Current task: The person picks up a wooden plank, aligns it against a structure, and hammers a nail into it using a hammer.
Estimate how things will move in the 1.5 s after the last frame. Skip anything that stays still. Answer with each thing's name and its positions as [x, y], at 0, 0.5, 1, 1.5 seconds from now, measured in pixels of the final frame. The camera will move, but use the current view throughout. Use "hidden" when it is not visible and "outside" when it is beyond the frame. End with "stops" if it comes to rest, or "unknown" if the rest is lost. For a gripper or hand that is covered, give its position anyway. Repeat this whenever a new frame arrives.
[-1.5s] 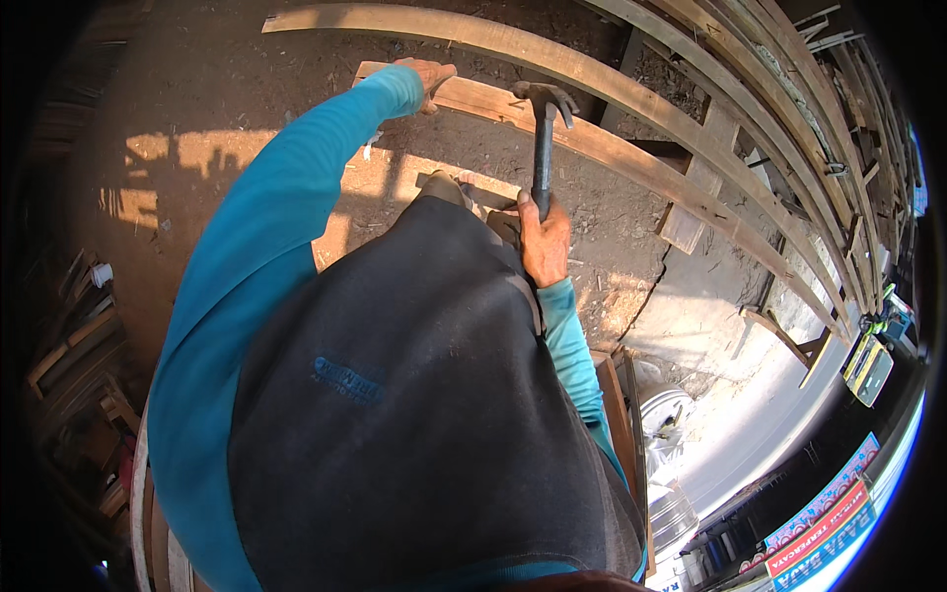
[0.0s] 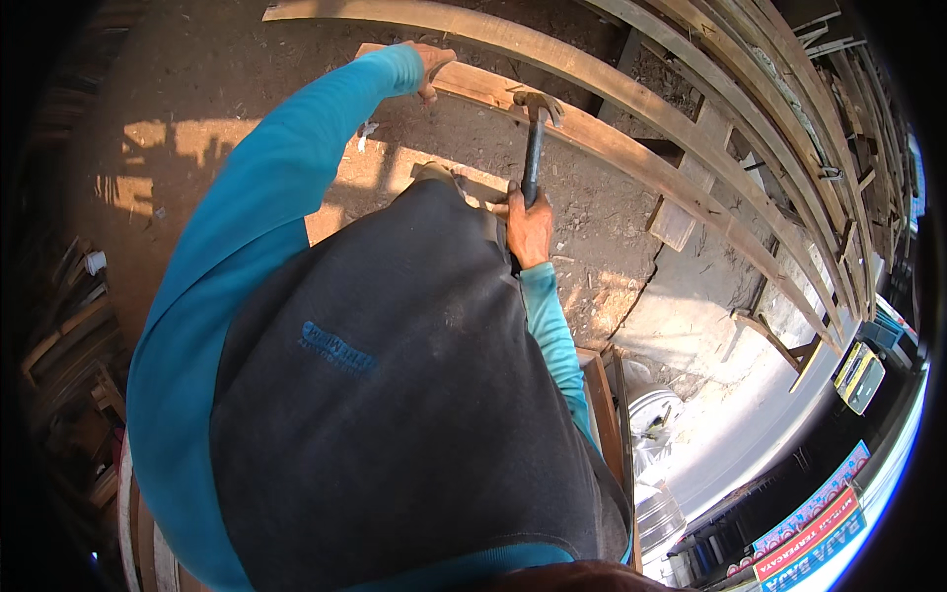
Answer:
claw hammer: [534, 145] [510, 146] [505, 153] [520, 143]

